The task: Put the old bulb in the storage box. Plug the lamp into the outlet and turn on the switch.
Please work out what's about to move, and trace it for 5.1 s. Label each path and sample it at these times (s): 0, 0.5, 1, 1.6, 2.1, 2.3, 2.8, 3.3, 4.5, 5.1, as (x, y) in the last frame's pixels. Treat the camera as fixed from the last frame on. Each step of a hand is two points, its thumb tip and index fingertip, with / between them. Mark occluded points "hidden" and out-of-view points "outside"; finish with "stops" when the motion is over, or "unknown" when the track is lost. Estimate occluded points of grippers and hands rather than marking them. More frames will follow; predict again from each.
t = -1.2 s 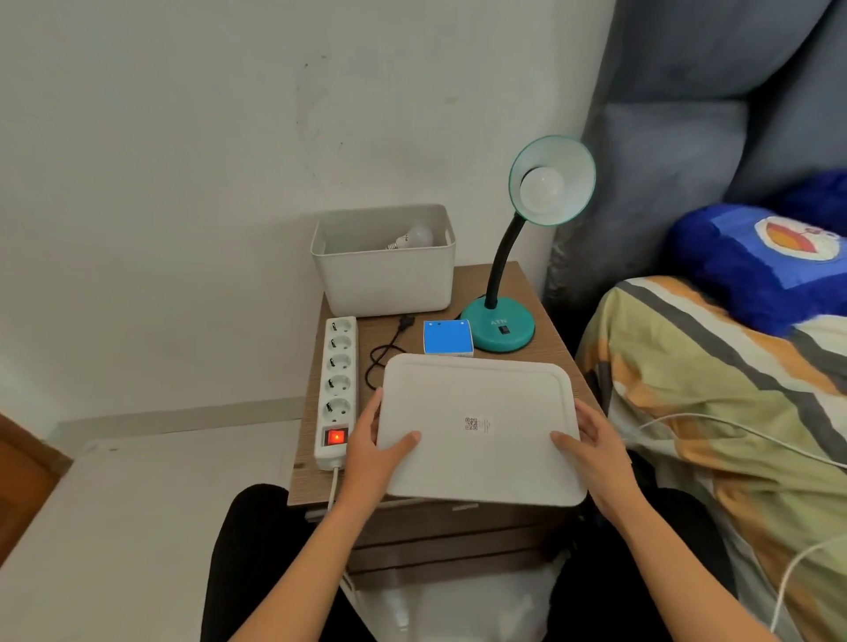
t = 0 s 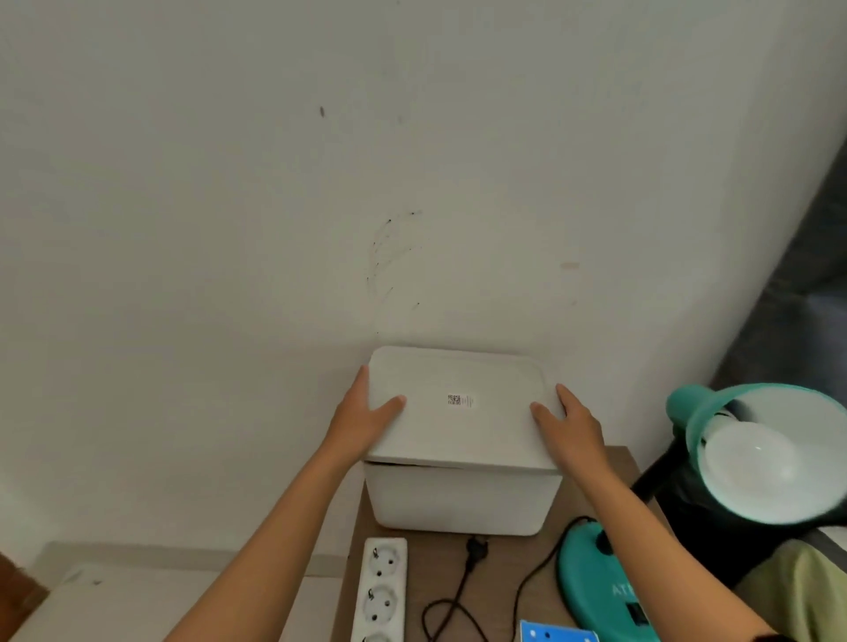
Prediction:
black lamp plug with cord: (475, 549) (475, 549) (475, 549) (475, 549) (475, 552) (475, 553) (448, 548) (401, 553) (385, 557) (385, 561)
left hand: (403, 394)/(384, 363) (405, 407)/(385, 379) (403, 410)/(384, 388) (377, 447)/(347, 415) (382, 634)/(374, 585) outside/(379, 577) outside/(371, 580) outside/(365, 580) outside/(368, 579) (550, 605)/(513, 544)
right hand: (533, 399)/(560, 381) (527, 411)/(550, 395) (531, 409)/(543, 399) (531, 458)/(548, 438) (446, 568)/(469, 549) (456, 571)/(479, 560) (453, 569)/(453, 559) (407, 545)/(408, 537) (381, 550)/(382, 549) (589, 577)/(585, 551)

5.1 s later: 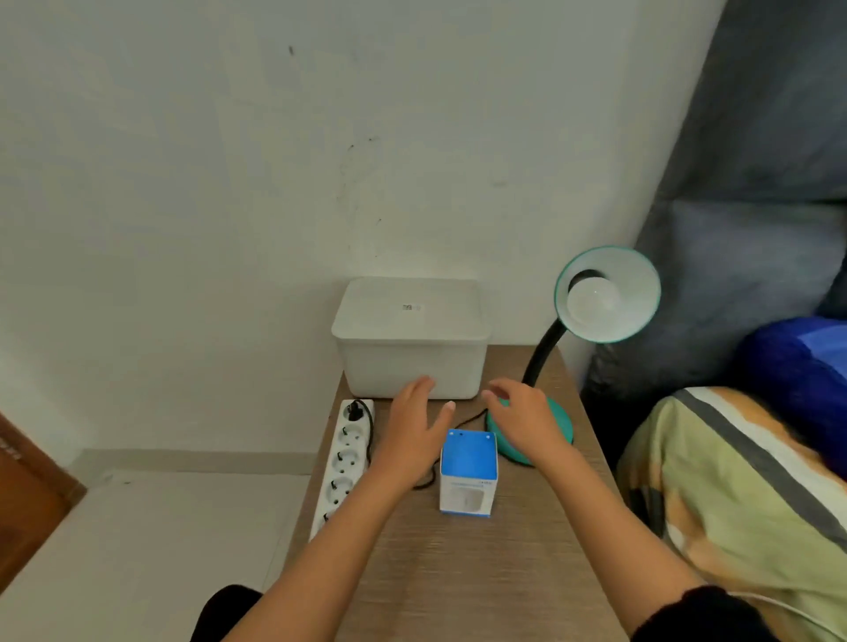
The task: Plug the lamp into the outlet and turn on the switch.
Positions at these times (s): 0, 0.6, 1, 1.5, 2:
left hand: (455, 399)/(437, 373) (554, 429)/(523, 404) (522, 431)/(486, 416) stops
right hand: (487, 390)/(491, 383) (577, 431)/(569, 425) (533, 427)/(563, 406) stops

